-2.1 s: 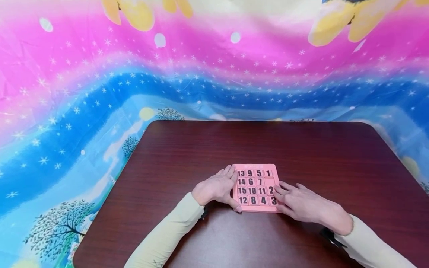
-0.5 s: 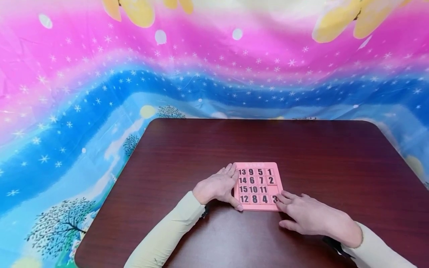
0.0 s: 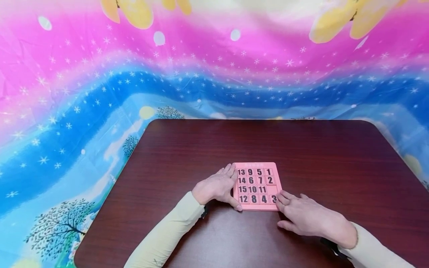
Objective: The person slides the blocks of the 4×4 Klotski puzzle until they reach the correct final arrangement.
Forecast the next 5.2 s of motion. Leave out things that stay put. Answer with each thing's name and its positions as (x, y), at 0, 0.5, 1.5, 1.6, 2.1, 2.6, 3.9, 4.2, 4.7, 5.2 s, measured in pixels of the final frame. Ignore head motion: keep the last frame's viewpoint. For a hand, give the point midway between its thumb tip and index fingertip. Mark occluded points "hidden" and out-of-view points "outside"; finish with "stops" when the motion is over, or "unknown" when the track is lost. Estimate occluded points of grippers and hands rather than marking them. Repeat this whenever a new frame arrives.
pink number 3 tile: (274, 199) (274, 198) (272, 189) stops
pink number 8 tile: (254, 199) (254, 199) (254, 199) (254, 199) (254, 199) (254, 199) (254, 198) (255, 199) (262, 199) (264, 199)
right hand: (280, 216) (278, 218) (267, 209) (265, 210) (267, 213) (274, 214) (258, 214) (259, 214) (267, 214) (265, 214)

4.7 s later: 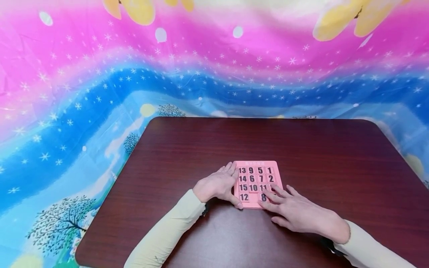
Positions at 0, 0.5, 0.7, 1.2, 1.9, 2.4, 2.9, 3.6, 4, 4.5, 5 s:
pink number 12 tile: (245, 197) (245, 197) (245, 197) (245, 197) (249, 197) (255, 198) hidden hidden hidden hidden hidden
pink number 15 tile: (243, 188) (243, 188) (243, 188) (243, 188) (243, 188) (243, 188) (243, 188) (243, 190) (244, 196) stops
right hand: (268, 213) (266, 212) (259, 211) (249, 212) (255, 211) (263, 211) (252, 201) (249, 203) (250, 210) (248, 203) (246, 191)

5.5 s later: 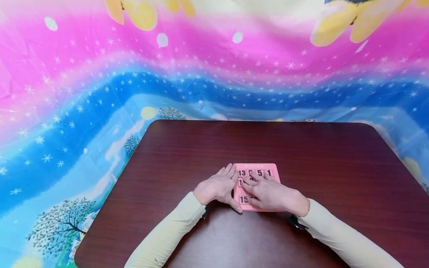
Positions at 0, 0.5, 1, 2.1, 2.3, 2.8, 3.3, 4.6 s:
pink number 13 tile: (242, 173) (242, 173) (242, 174) (242, 179) stops
pink number 9 tile: (251, 173) (251, 173) (251, 173) (251, 173) (251, 173) (251, 173) (250, 173) (242, 173)
right hand: (247, 193) (247, 201) (248, 190) (246, 190) (248, 194) (252, 185) (254, 184) (264, 184)

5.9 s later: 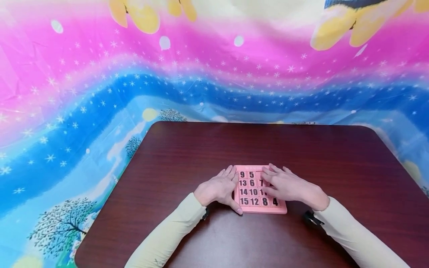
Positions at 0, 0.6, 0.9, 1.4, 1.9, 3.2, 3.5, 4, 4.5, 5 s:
pink number 1 tile: hidden (270, 175) (267, 174) (260, 174) stops
right hand: (265, 183) (274, 184) (271, 185) (263, 184) (274, 191) (274, 194) stops

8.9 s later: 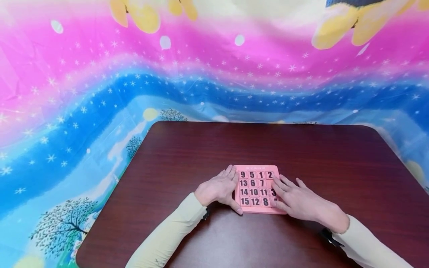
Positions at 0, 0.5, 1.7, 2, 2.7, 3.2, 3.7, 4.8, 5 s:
pink number 3 tile: (273, 192) (273, 192) (272, 183) stops
pink number 4 tile: (276, 202) (276, 202) (276, 202) (275, 201) (274, 194) stops
right hand: (274, 194) (274, 206) (276, 206) (279, 215) (277, 210) (272, 209) (267, 217) (274, 216) (264, 217)

